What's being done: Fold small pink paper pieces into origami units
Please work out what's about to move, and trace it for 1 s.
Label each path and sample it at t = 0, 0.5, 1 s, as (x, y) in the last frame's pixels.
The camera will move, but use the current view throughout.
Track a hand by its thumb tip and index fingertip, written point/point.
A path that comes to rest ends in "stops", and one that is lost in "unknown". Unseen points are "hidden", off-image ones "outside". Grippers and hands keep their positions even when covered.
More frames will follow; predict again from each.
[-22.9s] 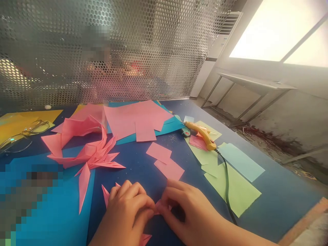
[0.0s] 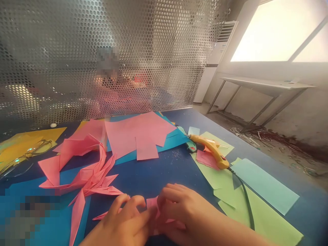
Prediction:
right hand: (163, 221)/(157, 232) (157, 231)/(156, 230) (164, 223)/(166, 227)

